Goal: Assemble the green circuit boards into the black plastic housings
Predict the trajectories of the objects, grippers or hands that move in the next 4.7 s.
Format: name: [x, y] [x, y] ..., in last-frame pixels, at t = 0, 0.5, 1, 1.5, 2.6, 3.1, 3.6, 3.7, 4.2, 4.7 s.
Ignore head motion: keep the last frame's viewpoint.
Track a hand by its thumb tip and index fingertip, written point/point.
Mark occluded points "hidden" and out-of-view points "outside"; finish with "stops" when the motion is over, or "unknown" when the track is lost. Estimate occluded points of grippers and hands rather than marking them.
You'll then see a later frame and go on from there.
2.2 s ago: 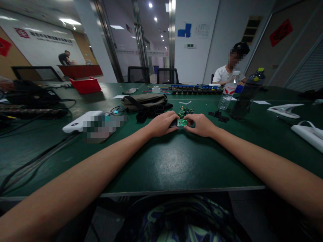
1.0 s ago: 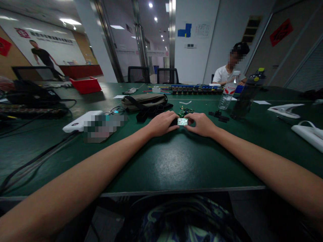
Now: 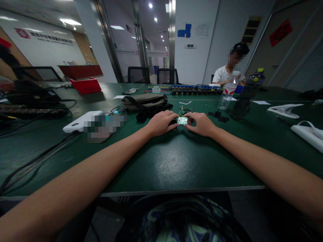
right hand: [184, 126]/[182, 120] [185, 126]/[182, 120] [183, 127]/[180, 121] [183, 126]/[180, 120] [181, 128]/[179, 122] [185, 126]/[183, 120] [185, 125]/[183, 119] [185, 125]/[183, 119] [186, 127]/[186, 124] [201, 124]/[197, 123]

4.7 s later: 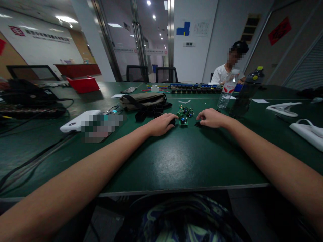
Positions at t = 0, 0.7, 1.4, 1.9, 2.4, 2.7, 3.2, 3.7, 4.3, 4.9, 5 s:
flat black plastic cover: hidden [195, 121] [183, 122] [181, 123] [181, 123] [181, 125] [180, 128] [181, 127] [182, 122] [183, 118] [183, 118]
left hand: [173, 126]/[178, 120] [167, 127]/[179, 117] [185, 130]/[180, 121] [182, 128]/[176, 120] [181, 128]/[175, 121] [180, 127]/[173, 125] [178, 130]/[175, 127] [177, 127]/[174, 129] [178, 128]/[174, 119] [172, 122]/[171, 120] [172, 122]/[172, 121]
right hand: [201, 122]/[197, 121] [195, 125]/[195, 125] [180, 124]/[183, 128] [182, 131]/[183, 124] [183, 129]/[182, 125] [183, 128]/[183, 127] [186, 128]/[184, 128] [184, 130]/[186, 131] [185, 121]/[190, 126] [186, 118]/[192, 123] [187, 118]/[192, 123]

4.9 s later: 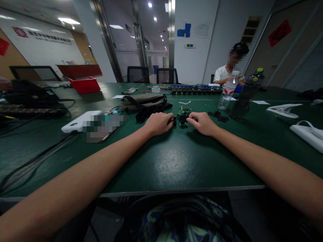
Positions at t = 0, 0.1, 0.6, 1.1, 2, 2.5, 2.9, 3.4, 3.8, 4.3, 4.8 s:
left hand: [172, 123]/[171, 121] [173, 123]/[172, 122] [172, 122]/[172, 119] [173, 122]/[171, 121] [179, 125]/[176, 119] stops
right hand: [187, 119]/[192, 124] [187, 119]/[192, 124] [186, 119]/[192, 123] [186, 119]/[191, 124] [184, 124]/[186, 123] [184, 126]/[183, 120] stops

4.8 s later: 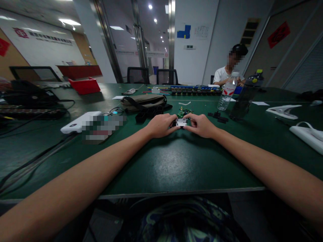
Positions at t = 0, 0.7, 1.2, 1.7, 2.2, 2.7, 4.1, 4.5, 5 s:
flat black plastic cover: [182, 122] [182, 123] [181, 123] [181, 122] [181, 122] [180, 123] [181, 121] [180, 123] [182, 129]
left hand: [179, 128]/[176, 123] [179, 127]/[176, 123] [180, 128]/[175, 125] [178, 126]/[176, 124] [176, 122]/[174, 125] [177, 120]/[173, 126] [176, 120]/[174, 126] [177, 120]/[175, 124] [180, 126]/[177, 129]
right hand: [184, 128]/[182, 122] [184, 128]/[182, 122] [184, 127]/[182, 123] [184, 123]/[185, 124] [184, 128]/[182, 119] [185, 127]/[183, 119] [184, 126]/[183, 120] [184, 126]/[185, 127] [183, 126]/[184, 128]

